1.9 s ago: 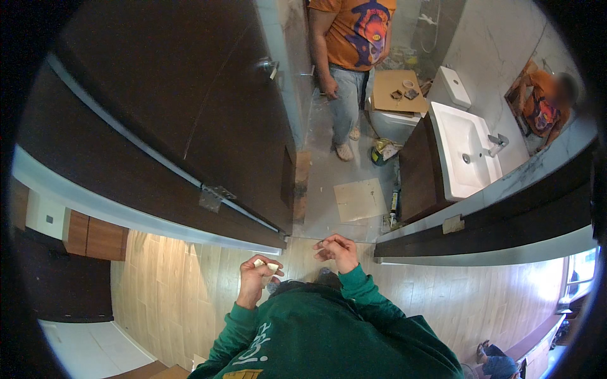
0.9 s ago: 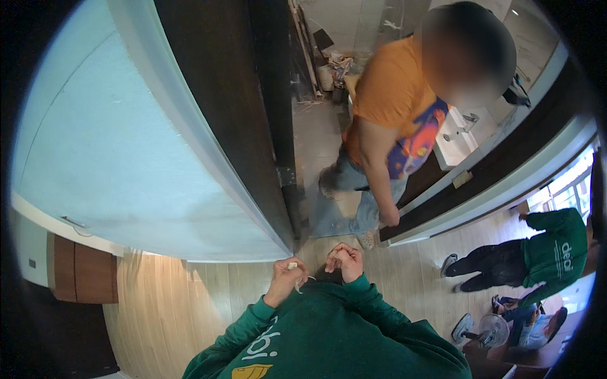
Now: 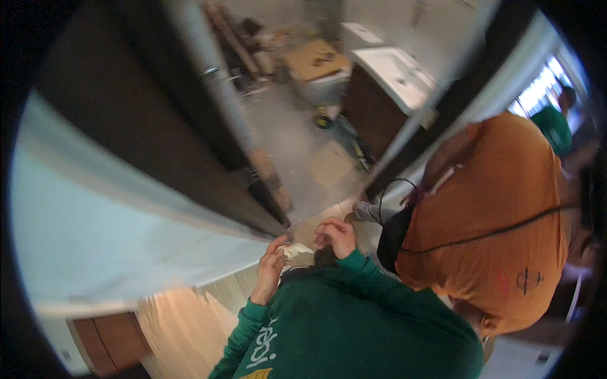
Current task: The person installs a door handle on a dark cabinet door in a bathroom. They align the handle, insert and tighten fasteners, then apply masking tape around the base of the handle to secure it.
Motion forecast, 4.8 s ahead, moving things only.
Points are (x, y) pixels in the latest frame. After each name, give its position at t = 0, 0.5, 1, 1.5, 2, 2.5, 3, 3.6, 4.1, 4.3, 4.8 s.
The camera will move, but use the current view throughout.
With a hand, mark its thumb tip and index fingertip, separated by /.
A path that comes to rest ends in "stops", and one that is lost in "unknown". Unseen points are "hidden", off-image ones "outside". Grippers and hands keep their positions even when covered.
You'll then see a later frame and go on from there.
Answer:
crumpled wad of masking tape: (295, 250) (321, 230) (349, 249) (345, 245) (350, 271) outside outside hidden hidden hidden hidden
small metal latch piece: hidden hidden (378, 283) (361, 266) hidden hidden hidden outside (393, 334) (370, 290) (333, 170)
left hand: (283, 250)/(285, 236) (331, 237)/(335, 233) (349, 248)/(354, 244) (343, 247)/(349, 235) (347, 268)/(358, 256) (363, 304)/(364, 298) (374, 355)/(372, 349) outside (389, 336)/(391, 333) (367, 295)/(367, 289) (328, 171)/(329, 176)
right hand: (322, 227)/(317, 228) (335, 251)/(335, 248) (377, 285)/(376, 282) (364, 267)/(363, 261) (354, 282)/(353, 279) outside outside outside (393, 335)/(395, 329) (374, 294)/(372, 288) (340, 173)/(335, 167)

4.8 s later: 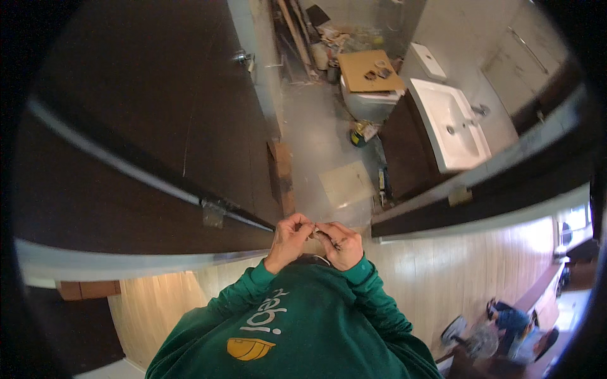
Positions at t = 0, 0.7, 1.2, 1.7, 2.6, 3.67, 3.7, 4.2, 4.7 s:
small metal latch piece: (316, 227) (336, 82) (302, 45) (263, 51) (252, 64) hidden hidden hidden (253, 85)
dark wooden door: (180, 104) (180, 104) (187, 112) (196, 106) (243, 93) (273, 97) (273, 98) (271, 97) (265, 98)
silver lever door handle: (246, 60) (246, 60) (248, 66) (244, 65) (276, 70) stops
silver lever door handle: hidden hidden hidden hidden (240, 71) (260, 92) (260, 90) (259, 87) (241, 54)
left hand: (312, 226)/(310, 231) (272, 84)/(265, 81) (255, 69)/(241, 79) (248, 71)/(239, 79) (265, 66)/(263, 73) (290, 72)/(285, 79) (291, 72)/(285, 79) (290, 69)/(284, 77) (284, 70)/(282, 75)
right hand: (321, 234)/(319, 227) (338, 81)/(336, 82) (305, 43)/(301, 44) (263, 48)/(261, 52) (253, 62)/(252, 67) (258, 112)/(253, 118) (256, 111)/(252, 117) (244, 114)/(243, 120) (253, 83)/(251, 88)

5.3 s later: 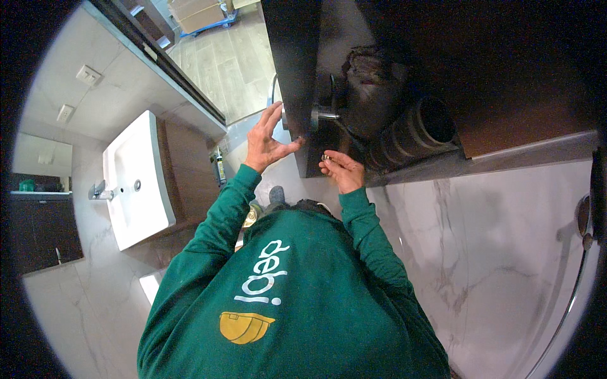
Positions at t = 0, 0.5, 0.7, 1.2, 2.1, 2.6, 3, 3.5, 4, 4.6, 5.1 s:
small metal latch piece: (325, 157) (326, 158) (327, 159) hidden hidden hidden hidden hidden (331, 157) (333, 169) hidden
dark wooden door: (296, 66) (323, 63) (329, 65) (336, 62) (321, 58) (283, 59) (273, 63) (275, 67) (275, 68) (279, 74) (287, 65)
silver lever door handle: (274, 99) (286, 107) (291, 112) (294, 105) (287, 103) (265, 105) (252, 108) (259, 115) stops
silver lever door handle: (331, 110) (331, 110) (331, 110) (331, 110) (343, 108) (322, 112) (312, 108) (317, 114) (317, 114) (317, 114) (324, 123)
left hand: (301, 140)/(287, 109) (283, 83)/(280, 79) (289, 102)/(290, 105) (296, 76)/(294, 75) (286, 89)/(281, 84) (266, 90)/(264, 91) (252, 93)/(252, 98) (265, 149)/(263, 148) (282, 144)/(282, 144) (284, 153)/(287, 154) (288, 150)/(291, 159)
right hand: (326, 159)/(325, 151) (332, 157)/(329, 152) (332, 158)/(330, 154) (343, 158)/(342, 154) (359, 87)/(359, 85) (319, 98)/(320, 98) (312, 80)/(323, 79) (342, 115)/(338, 118) (336, 149)/(334, 147) (339, 161)/(337, 160) (332, 85)/(330, 84)

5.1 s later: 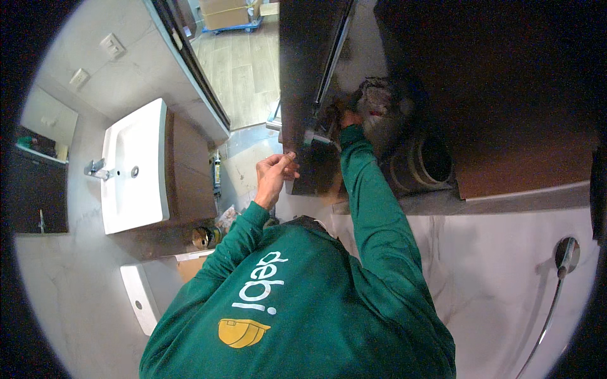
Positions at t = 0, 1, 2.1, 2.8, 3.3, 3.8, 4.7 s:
small metal latch piece: hidden hidden hidden hidden (334, 167) (312, 145) (239, 79)
dark wooden door: (303, 76) (316, 85) (260, 92) (260, 117) (254, 113) (226, 92) (221, 19)
silver lever door handle: (327, 136) (333, 143) (282, 80) stops
left hand: (292, 153)/(293, 162) (296, 163)/(298, 175) (200, 163)/(199, 173) (212, 193)/(211, 198) (212, 188)/(211, 192) (170, 164)/(168, 167) (205, 65)/(207, 68)
right hand: (341, 103)/(339, 102) (351, 117)/(345, 119) (332, 217)/(329, 220) (320, 169)/(319, 170) (331, 161)/(332, 162) (278, 188)/(279, 189) (239, 74)/(243, 75)

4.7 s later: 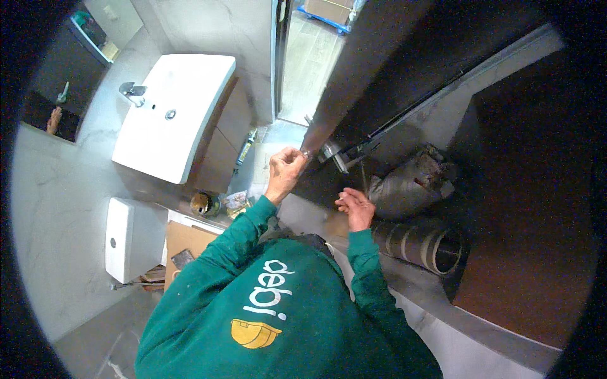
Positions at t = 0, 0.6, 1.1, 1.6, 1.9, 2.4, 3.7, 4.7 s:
small metal latch piece: (340, 198) (337, 198) (332, 214) (333, 233) (338, 237) (347, 241) (355, 260) (285, 264)
dark wooden door: (365, 81) (415, 123) (415, 123) (423, 175) (423, 176) (424, 191) (424, 219) (423, 229)
left hand: (307, 158)/(307, 162) (333, 195)/(333, 192) (330, 214)/(329, 214) (331, 234)/(331, 232) (335, 239)/(335, 235) (344, 244)/(342, 239) (352, 263)/(351, 259) (286, 263)/(284, 261)
right hand: (345, 195)/(347, 191) (341, 199)/(342, 194) (352, 221)/(366, 214) (349, 224)/(384, 218) (349, 228)/(383, 220) (352, 239)/(386, 230) (357, 258)/(388, 248) (356, 264)/(384, 258)

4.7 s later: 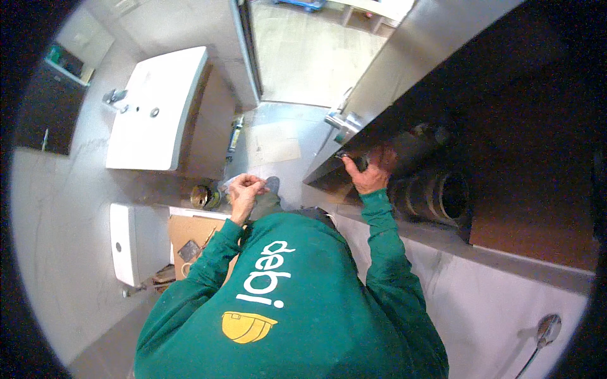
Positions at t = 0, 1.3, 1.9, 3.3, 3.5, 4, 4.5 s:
dark wooden door: (403, 90) (398, 115) (390, 106) (381, 105) (393, 105) (393, 105) (386, 93)
roll of masking tape: hidden (194, 278) (194, 278) (195, 287) (181, 281) (325, 226) (366, 237)
left hand: (263, 180)/(261, 181) (237, 272)/(240, 273) (210, 277)/(212, 279) (206, 279)/(203, 285) (187, 277)/(183, 284) (304, 216)/(305, 199) (335, 171)/(333, 172)
right hand: (344, 159)/(376, 143) (368, 163)/(395, 155) (389, 164)/(405, 162) (373, 162)/(392, 163) (372, 171)/(391, 169) (353, 229)/(349, 213) (379, 238)/(374, 227)

